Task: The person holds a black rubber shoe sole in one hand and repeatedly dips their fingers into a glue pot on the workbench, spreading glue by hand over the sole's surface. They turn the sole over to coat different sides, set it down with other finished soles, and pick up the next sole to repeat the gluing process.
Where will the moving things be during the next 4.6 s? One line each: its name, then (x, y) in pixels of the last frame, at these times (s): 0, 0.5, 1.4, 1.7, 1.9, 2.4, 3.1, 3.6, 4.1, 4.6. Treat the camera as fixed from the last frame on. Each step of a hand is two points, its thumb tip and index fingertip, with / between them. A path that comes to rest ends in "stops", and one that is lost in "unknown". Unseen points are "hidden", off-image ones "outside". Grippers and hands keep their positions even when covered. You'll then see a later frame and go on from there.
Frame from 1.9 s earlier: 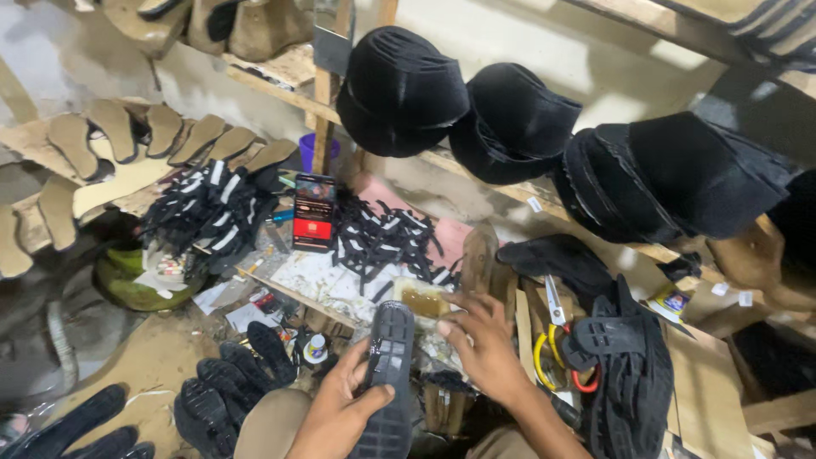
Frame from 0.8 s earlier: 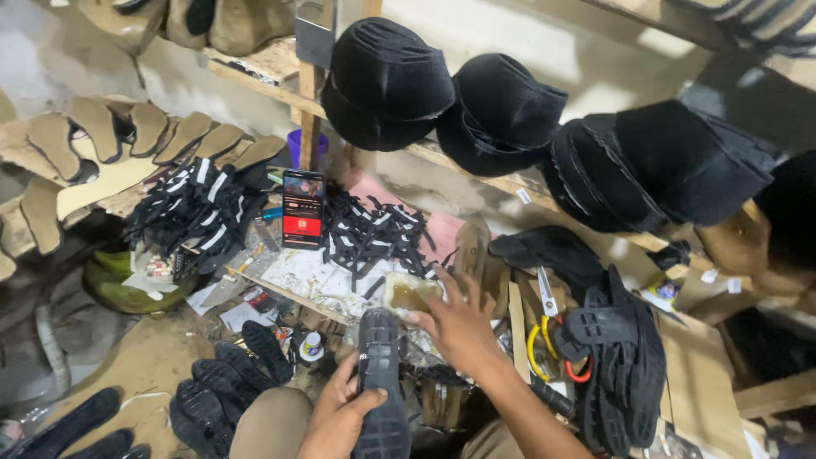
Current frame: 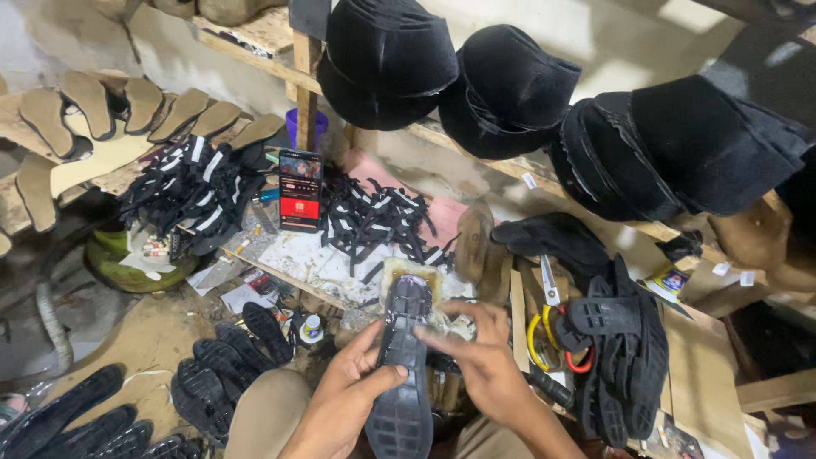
black rubber shoe sole: (402, 372) (381, 372) (414, 369) (392, 342) (387, 338) (379, 327) (369, 306) (383, 345) (406, 350) (398, 337)
left hand: (400, 372)/(395, 319) (385, 382)/(365, 329) (407, 373)/(399, 309) (395, 345)/(381, 299) (399, 346)/(381, 292) (393, 345)/(373, 287) (373, 321)/(358, 253) (400, 291)/(401, 265) (422, 299)/(424, 273) (395, 329)/(385, 283)
right hand: (454, 349)/(425, 336) (417, 315)/(420, 283) (459, 351)/(431, 331) (464, 363)/(441, 345) (462, 370)/(430, 351) (455, 397)/(424, 372) (453, 346)/(450, 308) (445, 307)/(443, 294) (451, 367)/(451, 319) (467, 353)/(424, 329)

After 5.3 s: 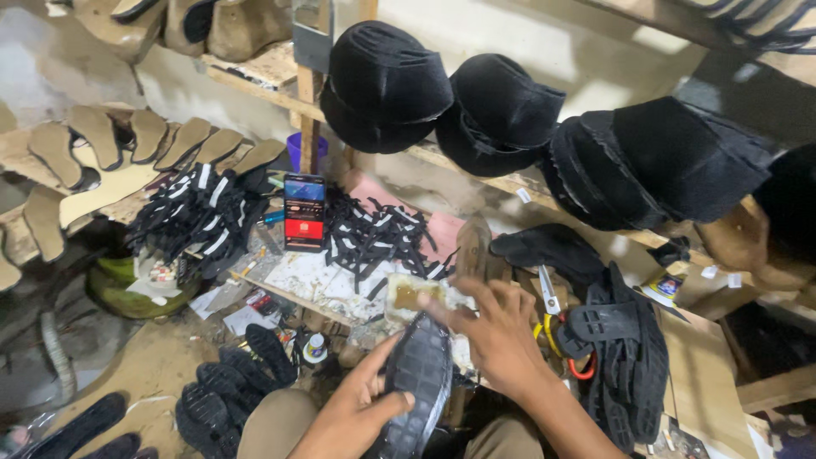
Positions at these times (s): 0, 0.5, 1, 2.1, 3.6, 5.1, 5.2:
black rubber shoe sole: (413, 389) (379, 363) (389, 367) (395, 376) (402, 383) (407, 398) (416, 394)
left hand: (407, 399)/(404, 335) (376, 360)/(360, 309) (388, 370)/(378, 309) (391, 380)/(373, 307) (344, 353)/(398, 333) (344, 353)/(404, 332) (355, 357)/(410, 337)
right hand: (480, 327)/(435, 295) (421, 310)/(422, 300) (444, 315)/(436, 310) (457, 387)/(449, 340) (453, 388)/(398, 364) (442, 434)/(405, 417) (446, 409)/(406, 398)

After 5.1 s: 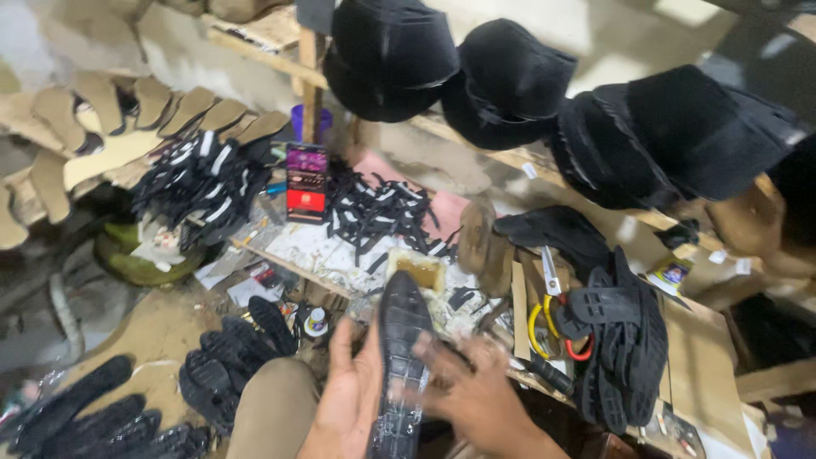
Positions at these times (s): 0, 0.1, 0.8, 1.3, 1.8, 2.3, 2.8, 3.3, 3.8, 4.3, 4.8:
black rubber shoe sole: (403, 370) (412, 367) (400, 364) (373, 338) (255, 312) outside outside hidden hidden hidden hidden
black rubber shoe sole: (604, 305) (604, 305) (604, 305) (604, 305) (604, 305) (604, 305) (604, 305) (604, 305) (608, 314) (362, 380) (375, 353)
left hand: (341, 323)/(402, 306) (352, 328)/(408, 312) (341, 283)/(393, 278) (334, 306)/(381, 301) (206, 309)/(242, 290) outside outside (519, 328)/(519, 309) (595, 329)/(577, 296) (380, 389)/(356, 352) (375, 385)/(373, 335)
right hand: (436, 407)/(400, 389) (442, 383)/(402, 371) (412, 416)/(433, 357) (439, 396)/(390, 359) (454, 382)/(422, 366) (514, 391)/(511, 345) (481, 398)/(480, 345) (589, 321)/(648, 287) (648, 346)/(694, 349) (448, 323)/(456, 283) (425, 290)/(428, 278)

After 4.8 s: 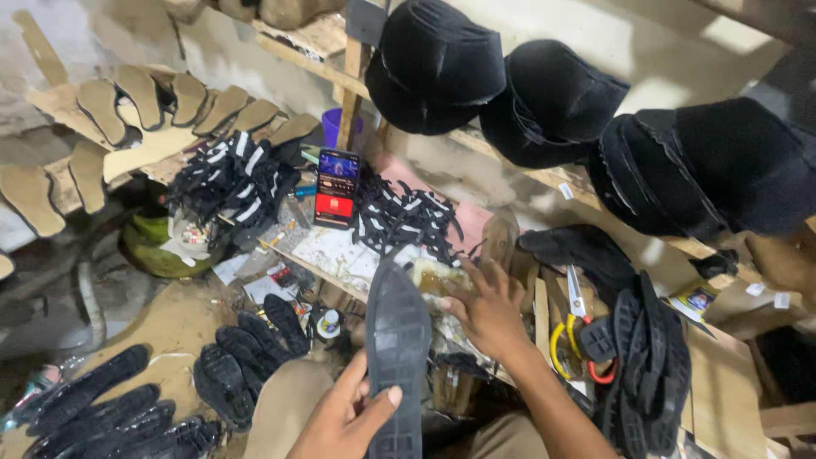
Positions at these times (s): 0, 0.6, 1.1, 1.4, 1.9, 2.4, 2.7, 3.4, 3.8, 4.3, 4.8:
black rubber shoe sole: (396, 363) (423, 374) (441, 377) (419, 354) (408, 341) (381, 313) (426, 292) (390, 351) (407, 368) (422, 379) (401, 362)
left hand: (396, 396)/(394, 344) (410, 360)/(419, 339) (428, 346)/(438, 325) (414, 329)/(425, 309) (424, 359)/(395, 296) (420, 342)/(353, 296) (402, 328)/(370, 269) (392, 363)/(384, 324) (404, 379)/(404, 324) (418, 389)/(418, 335) (401, 364)/(391, 327)
right hand: (447, 302)/(449, 290) (488, 352)/(472, 321) (482, 389)/(462, 354) (461, 412)/(461, 394) (486, 371)/(452, 348) (467, 401)/(442, 365) (491, 366)/(507, 323) (440, 316)/(446, 282) (465, 338)/(453, 317) (487, 354)/(443, 332) (442, 310)/(442, 292)

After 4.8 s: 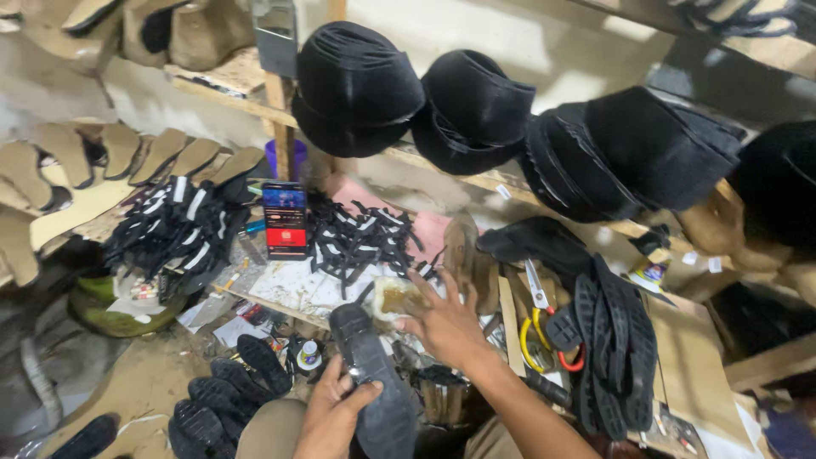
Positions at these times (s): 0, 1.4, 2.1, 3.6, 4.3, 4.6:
black rubber shoe sole: (375, 382) (353, 368) (399, 376) (362, 361) (389, 369) (370, 371)
left hand: (374, 385)/(361, 349) (354, 368)/(341, 324) (405, 383)/(400, 318) (375, 317)/(365, 284) (399, 359)/(400, 319) (370, 358)/(374, 324)
right hand: (407, 324)/(406, 306) (403, 317)/(401, 298) (454, 351)/(415, 330) (428, 321)/(424, 304) (439, 349)/(436, 296) (440, 373)/(400, 365)

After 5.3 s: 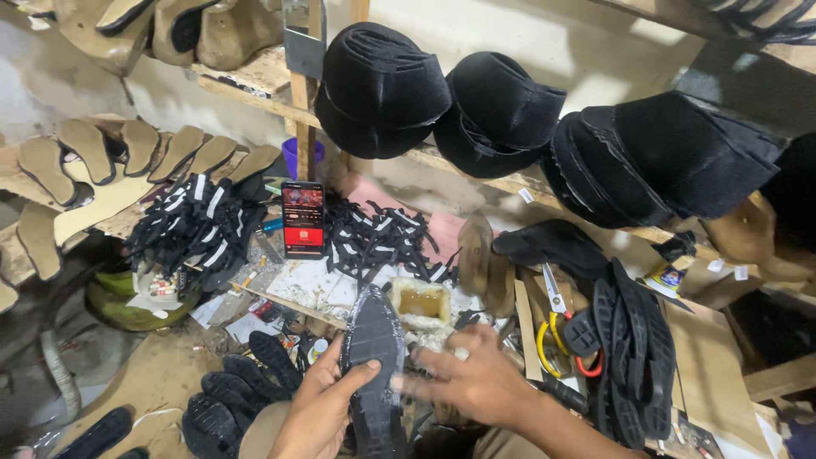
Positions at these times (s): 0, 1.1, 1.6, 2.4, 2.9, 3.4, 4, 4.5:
black rubber shoe sole: (376, 376) (404, 389) (370, 354) (394, 365) (408, 369) (400, 376) (401, 350) (388, 368)
left hand: (374, 367)/(376, 333) (399, 408)/(396, 334) (362, 344)/(355, 315) (396, 386)/(391, 326) (357, 333)/(414, 325) (327, 324)/(404, 319) (328, 328)/(399, 303) (306, 336)/(384, 309)
right hand: (445, 376)/(397, 371) (466, 358)/(404, 347) (416, 382)/(415, 327) (457, 354)/(403, 340) (460, 351)/(407, 328) (470, 378)/(407, 366) outside/(399, 400) (429, 388)/(395, 336)

